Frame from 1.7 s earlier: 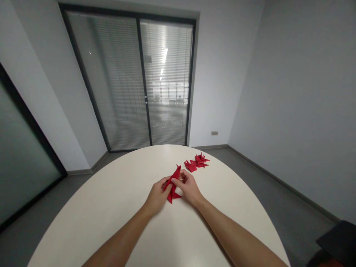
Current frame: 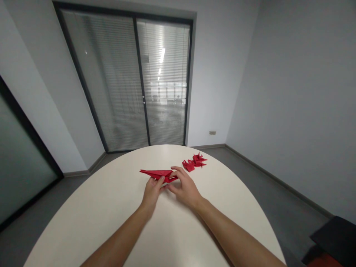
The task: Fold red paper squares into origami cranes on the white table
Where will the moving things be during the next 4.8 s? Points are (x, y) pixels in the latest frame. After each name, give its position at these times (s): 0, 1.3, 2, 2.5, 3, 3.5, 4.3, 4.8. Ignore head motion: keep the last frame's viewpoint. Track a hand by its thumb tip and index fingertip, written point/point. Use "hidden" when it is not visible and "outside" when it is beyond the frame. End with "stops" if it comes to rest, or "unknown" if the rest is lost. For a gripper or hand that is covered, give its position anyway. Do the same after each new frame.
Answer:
red origami paper (crane/square): (162, 176) (168, 180) (169, 181) (169, 182) (173, 181) stops
left hand: (167, 176)/(166, 173) (169, 179)/(168, 180) (168, 180)/(169, 181) (163, 176)/(166, 181) (170, 181)/(170, 181) (176, 184)/(175, 181) (176, 184)/(176, 185) (174, 181)/(174, 185)
right hand: (170, 185)/(171, 179) (176, 177)/(172, 175) (173, 179)/(171, 174) (178, 175)/(175, 175) (181, 175)/(177, 172) (179, 178)/(175, 175) stops

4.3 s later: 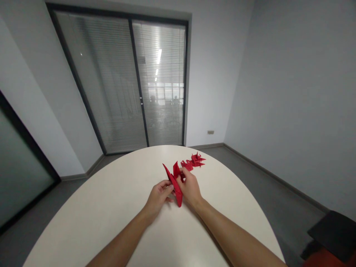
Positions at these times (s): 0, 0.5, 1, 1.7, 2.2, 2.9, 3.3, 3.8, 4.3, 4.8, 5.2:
red origami paper (crane/square): (175, 183) (174, 183) (170, 180) (171, 177) (177, 177) (178, 182) (177, 182) (173, 179) (169, 183) (166, 181) (169, 179)
left hand: (176, 185)/(176, 186) (174, 182)/(174, 186) (165, 179)/(164, 181) (160, 175)/(164, 175) (155, 176)/(157, 177) (171, 183)/(172, 178) (172, 184)/(172, 181) (168, 180)/(167, 180) (166, 180)/(165, 177) (162, 177)/(162, 175) (159, 173)/(163, 173)
right hand: (180, 177)/(175, 175) (179, 178)/(174, 176) (183, 172)/(179, 170) (180, 173)/(181, 170) (182, 171)/(184, 168) (176, 178)/(178, 175) (178, 178)/(179, 177) (175, 178)/(177, 170) (176, 178)/(172, 180) (169, 185)/(169, 183) (170, 181)/(174, 180)

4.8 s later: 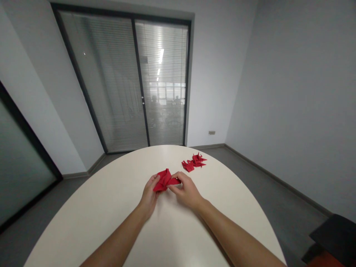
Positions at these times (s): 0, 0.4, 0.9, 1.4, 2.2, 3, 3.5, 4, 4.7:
red origami paper (crane/square): (166, 180) (169, 179) (171, 176) (171, 172) (167, 181) (168, 181) (167, 182) (167, 182) (168, 187)
left hand: (162, 176)/(162, 174) (159, 173)/(163, 172) (161, 173)/(168, 172) (162, 176)/(159, 169) (168, 191)/(165, 190) (159, 177)/(156, 170) (155, 174)/(151, 171) (154, 173)/(153, 171) (156, 173)/(156, 166)
right hand: (169, 185)/(169, 182) (171, 181)/(174, 180) (174, 175)/(178, 175) (177, 170)/(181, 174) (175, 170)/(177, 168) (179, 168)/(176, 167) (183, 164)/(181, 168) (177, 174)/(174, 171) (180, 167)/(178, 170)

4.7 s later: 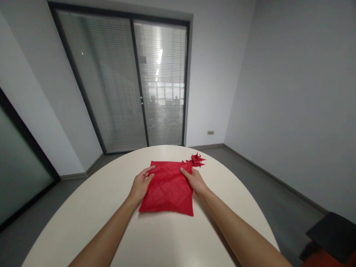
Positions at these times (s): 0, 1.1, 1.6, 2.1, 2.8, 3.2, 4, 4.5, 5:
red origami paper (crane/square): (168, 188) (148, 162) (159, 185) stops
red origami crane: (187, 166) (187, 166) (186, 168) (176, 175) (171, 177) (169, 176) (169, 183) (170, 184) (171, 187)
left hand: (156, 173)/(156, 167) (136, 164)/(139, 160) (162, 192)/(164, 183) (171, 184)/(168, 171) (174, 185)/(169, 171) (170, 180)/(166, 170) (166, 181)/(170, 178) (168, 180)/(168, 178) (170, 185)/(170, 175)
right hand: (180, 168)/(178, 171) (193, 166)/(190, 163) (190, 173)/(184, 168) (180, 170)/(178, 165) (177, 176)/(175, 161) (174, 177)/(173, 163) (171, 183)/(173, 182) (174, 178)/(174, 171) (176, 186)/(171, 175)

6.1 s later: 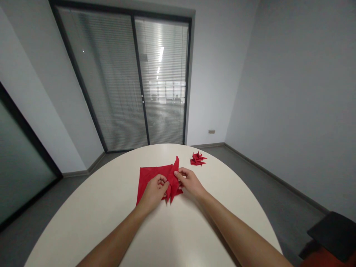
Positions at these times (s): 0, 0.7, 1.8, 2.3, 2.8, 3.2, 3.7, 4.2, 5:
red origami crane: (173, 181) (172, 174) (172, 179) (168, 186) (167, 176) (168, 176) (170, 181) (172, 183) (173, 179)
left hand: (171, 182)/(167, 183) (173, 181)/(170, 172) (169, 179)/(171, 179) (168, 176)/(172, 181) (169, 175)/(165, 176) (169, 174)/(165, 175) (169, 178)/(167, 177) (169, 179)/(164, 174) (171, 175)/(168, 173)
right hand: (173, 172)/(175, 178) (173, 174)/(176, 176) (187, 163)/(188, 157) (173, 182)/(172, 181) (176, 175)/(172, 172) (174, 177)/(171, 174) (176, 178)/(170, 177) (178, 175)/(174, 175) (176, 171)/(170, 175)

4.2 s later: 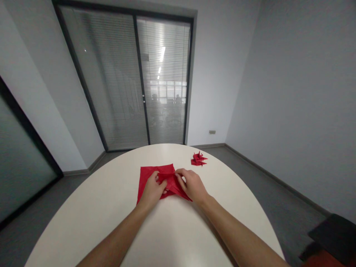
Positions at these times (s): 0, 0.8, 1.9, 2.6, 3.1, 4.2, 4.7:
red origami crane: (173, 183) (174, 180) (175, 180) (182, 176) (178, 179) (170, 176) (168, 174)
left hand: (170, 179)/(165, 175) (172, 176)/(169, 173) (165, 172)/(165, 174) (176, 179)/(174, 170) (171, 176)/(166, 164) (166, 172)/(161, 162) (174, 179)/(165, 163)
right hand: (179, 175)/(174, 175) (177, 172)/(171, 175) (181, 168)/(179, 166) (182, 166)/(183, 163) (179, 168)/(179, 168) (180, 168)/(178, 165) (176, 171)/(178, 175)

